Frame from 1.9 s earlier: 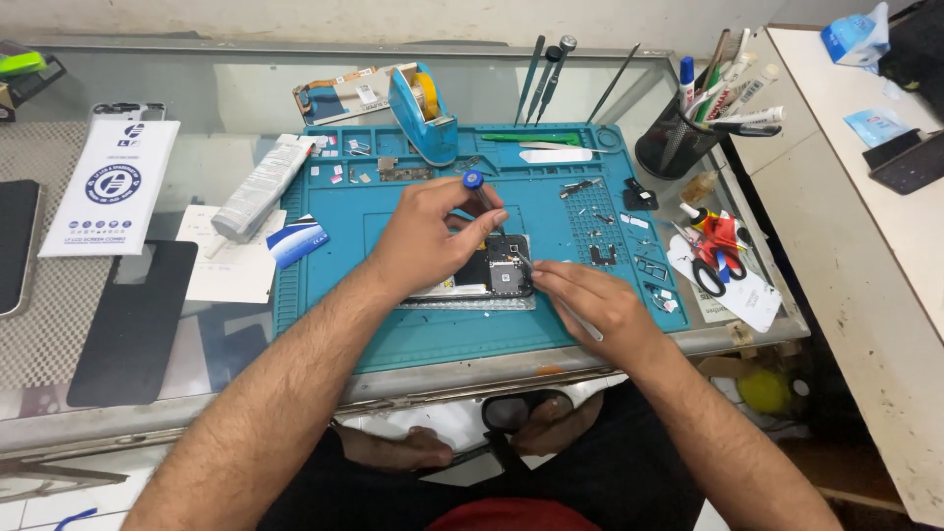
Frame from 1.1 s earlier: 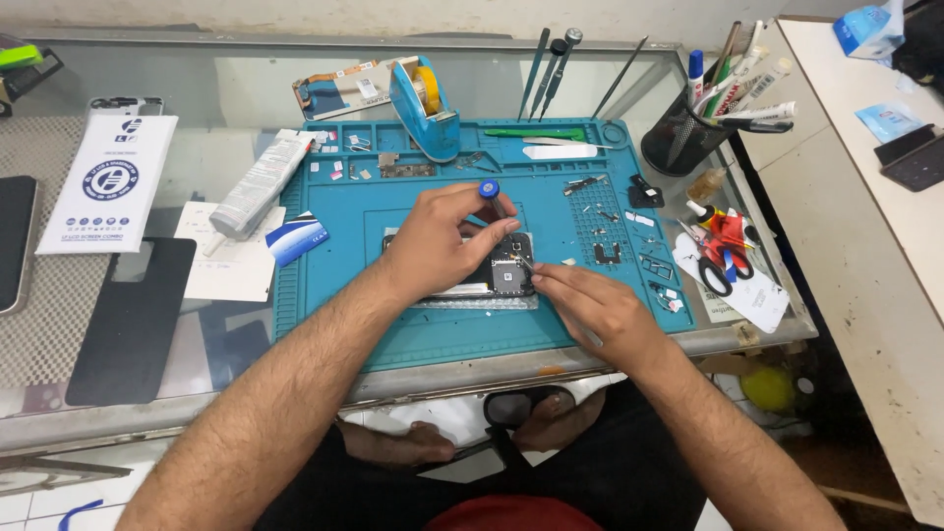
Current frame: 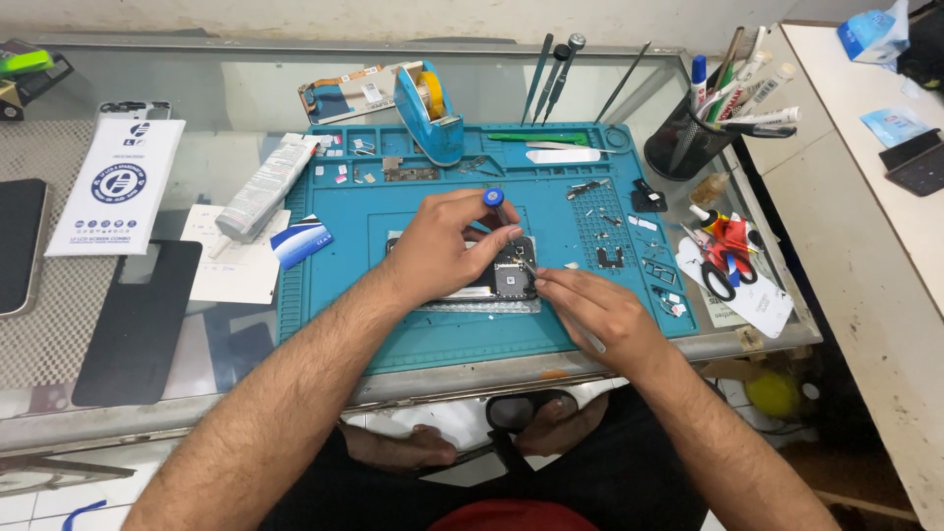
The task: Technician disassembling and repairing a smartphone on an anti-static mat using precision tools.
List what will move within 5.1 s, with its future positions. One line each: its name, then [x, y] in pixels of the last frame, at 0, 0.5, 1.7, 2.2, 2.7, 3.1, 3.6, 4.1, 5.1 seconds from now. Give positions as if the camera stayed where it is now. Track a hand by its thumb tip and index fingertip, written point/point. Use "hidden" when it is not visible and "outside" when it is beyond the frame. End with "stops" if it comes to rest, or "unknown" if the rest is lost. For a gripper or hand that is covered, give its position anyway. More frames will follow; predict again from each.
blue-capped precision screwdriver: [504, 220] [504, 220] [504, 222] [503, 222] [502, 222] [500, 220] [492, 211] stops
metal tweezers: [569, 305] [570, 304] [572, 301] [573, 294] [572, 295] [577, 293] [702, 227] [718, 232] [717, 231]
left hand: [515, 229]/[518, 218] [515, 231]/[520, 220] [515, 232]/[519, 220] [514, 233]/[519, 222] [513, 233]/[518, 222] [511, 230]/[518, 220] [505, 221]/[510, 209] [501, 210]/[502, 200] [501, 211]/[502, 201]
right hand: [552, 299]/[532, 286] [552, 300]/[533, 287] [548, 287]/[539, 277] [547, 281]/[540, 272] [546, 282]/[538, 274] [549, 278]/[544, 270] [661, 223]/[663, 212] [676, 223]/[678, 216] [675, 223]/[678, 213]

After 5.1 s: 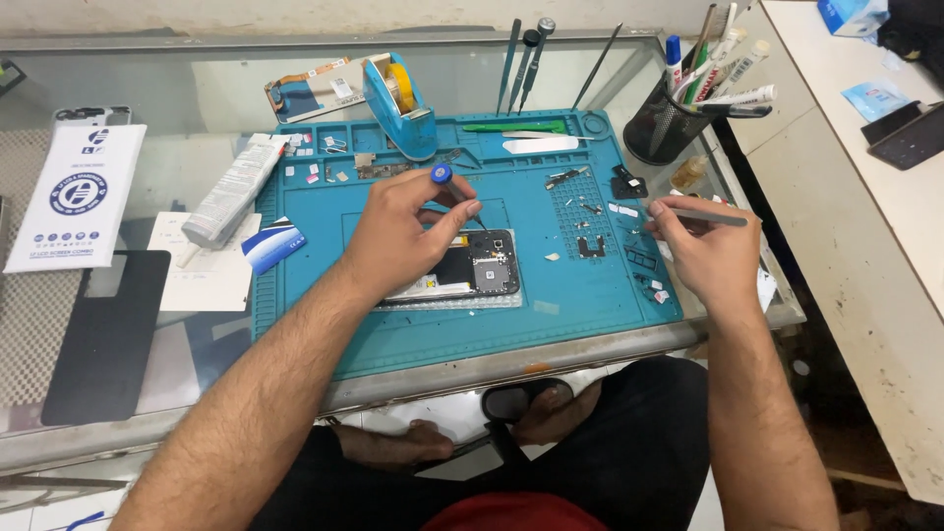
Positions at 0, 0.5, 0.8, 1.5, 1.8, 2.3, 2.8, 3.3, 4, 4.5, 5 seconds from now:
blue-capped precision screwdriver: [460, 199] [467, 197] [470, 197] [481, 203] [482, 205] [482, 205] [482, 206] [484, 206] [483, 208] [478, 202] [451, 182]
metal tweezers: [696, 215] [582, 259] [566, 259] [565, 261] [566, 263] [568, 264] [568, 264] [568, 263] [571, 264] [568, 265] [703, 228]
left hand: [474, 205]/[475, 194] [482, 204]/[482, 191] [486, 201]/[484, 188] [495, 211]/[494, 198] [493, 214]/[496, 202] [495, 212]/[494, 200] [495, 214]/[498, 202] [496, 215]/[499, 202] [494, 217]/[497, 204] [491, 209]/[492, 198] [467, 187]/[466, 183]
right hand: [655, 209]/[658, 199] [544, 249]/[550, 237] [527, 253]/[535, 238] [525, 257]/[532, 240] [526, 256]/[532, 241] [528, 257]/[532, 240] [530, 257]/[535, 240] [530, 257]/[535, 243] [534, 254]/[537, 242] [533, 256]/[537, 243] [658, 213]/[660, 204]

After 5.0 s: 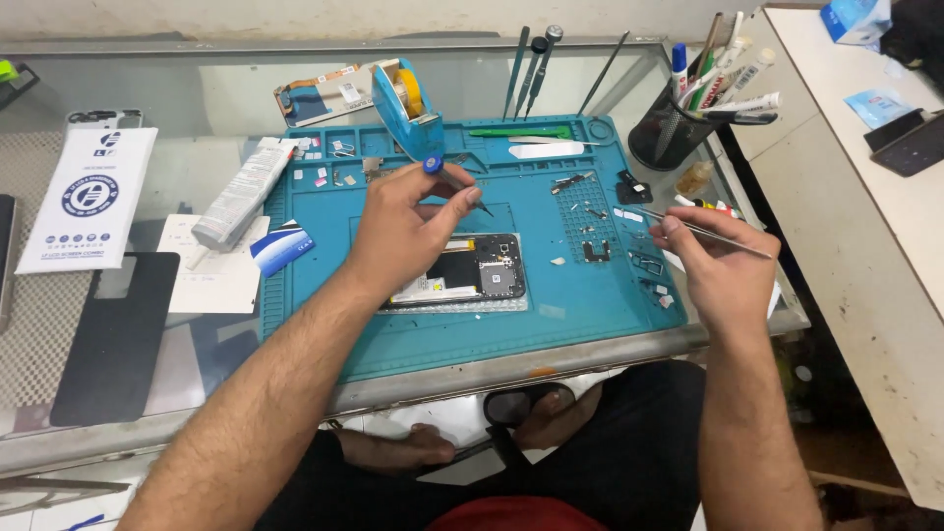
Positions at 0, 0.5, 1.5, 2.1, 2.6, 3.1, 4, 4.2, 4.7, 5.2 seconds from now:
blue-capped precision screwdriver: [459, 187] [451, 180] [451, 183] [455, 183] [453, 183] [459, 191] [477, 200] stops
metal tweezers: [708, 233] [702, 225] [694, 224] [691, 226] [687, 227] [576, 298] [549, 278] stops
left hand: [475, 191]/[474, 188] [466, 185]/[466, 176] [467, 187]/[465, 177] [470, 189]/[468, 178] [469, 189]/[468, 178] [473, 196]/[473, 184] [488, 206]/[490, 192] stops
right hand: [663, 218]/[666, 208] [656, 217]/[662, 206] [654, 219]/[659, 207] [653, 221]/[658, 204] [653, 223]/[656, 203] [560, 278]/[542, 275] [535, 285]/[511, 267] stops

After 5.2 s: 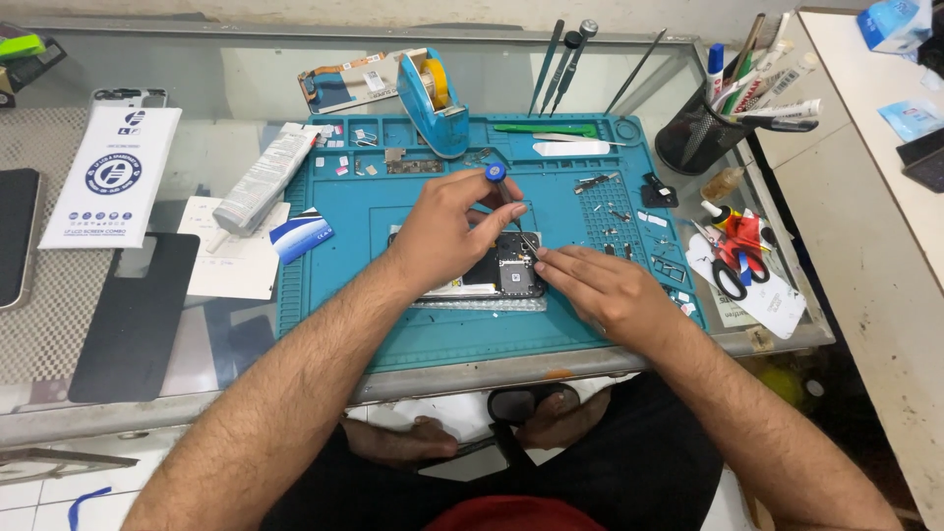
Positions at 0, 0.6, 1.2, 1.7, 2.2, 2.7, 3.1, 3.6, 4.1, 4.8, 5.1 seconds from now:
blue-capped precision screwdriver: [509, 201] [511, 206] [506, 197] [484, 175] [482, 174] [482, 177] [487, 190] [469, 179] [479, 191] stops
metal tweezers: [572, 280] [580, 290] [671, 241] [731, 248] [728, 248] [731, 243] [653, 243] [561, 240] stops
left hand: [518, 207]/[522, 194] [520, 212]/[525, 198] [515, 207]/[520, 192] [497, 181]/[501, 170] [494, 180]/[497, 171] [494, 184]/[496, 172] [500, 197]/[502, 185] [484, 183]/[484, 177] [490, 194]/[492, 188] [495, 203]/[499, 194] [494, 203]/[499, 194]
right hand: [560, 282]/[536, 266] [562, 276]/[541, 266] [627, 225]/[629, 214] [686, 236]/[690, 227] [684, 240]/[687, 226] [685, 234]/[690, 220] [612, 239]/[614, 226] [534, 243]/[533, 230] stops

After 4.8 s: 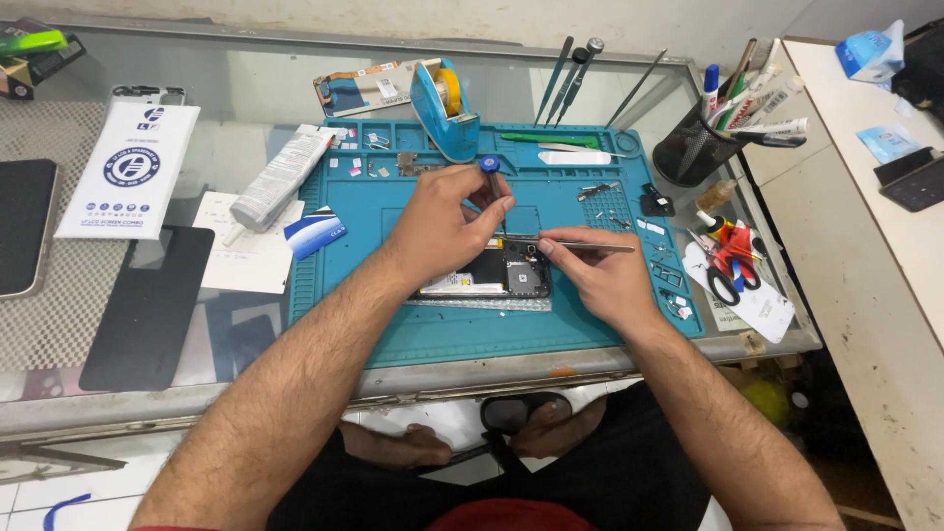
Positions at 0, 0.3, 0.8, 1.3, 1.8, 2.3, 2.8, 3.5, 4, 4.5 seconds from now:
blue-capped precision screwdriver: [496, 195] [497, 195] [498, 196] [499, 196] [497, 190] [482, 171] [494, 169] [615, 189] [613, 207] [615, 215]
metal tweezers: [569, 243] [570, 244] [570, 244] [575, 245] [609, 230] [615, 142] [571, 133] [582, 138] stops
left hand: [507, 203]/[511, 195] [506, 202]/[510, 194] [508, 205]/[512, 197] [508, 203]/[512, 194] [509, 197]/[512, 189] [493, 173]/[499, 172] [505, 182]/[514, 154] [581, 262]/[564, 237] unknown
right hand: [541, 246]/[540, 232] [543, 245]/[541, 232] [544, 245]/[543, 232] [544, 244]/[542, 231] [570, 227]/[569, 217] [637, 137]/[625, 143] [556, 131]/[550, 126] [629, 177]/[615, 167] [599, 215]/[622, 175] [598, 224]/[654, 168]

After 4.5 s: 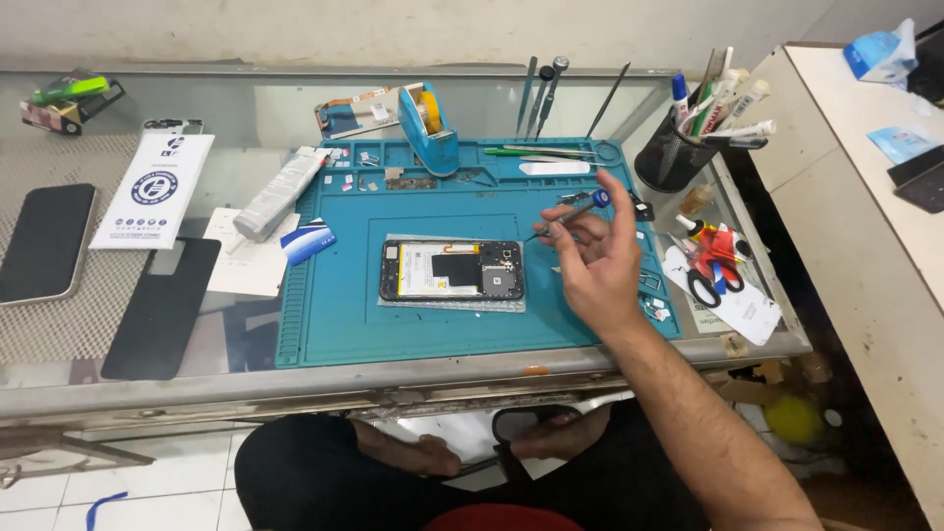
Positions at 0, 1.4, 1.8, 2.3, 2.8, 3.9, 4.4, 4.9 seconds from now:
blue-capped precision screwdriver: [568, 215] [520, 205] [515, 205] [512, 210] [505, 206] [509, 204] [495, 206] [490, 211]
left hand: [374, 518]/[381, 515] [449, 315]/[438, 243] stops
right hand: [554, 224]/[601, 170] [511, 218]/[526, 161] [510, 220]/[519, 165] [511, 215]/[511, 171] [509, 204]/[502, 164] [504, 227]/[510, 162] [493, 228]/[504, 164] [490, 230]/[494, 168]

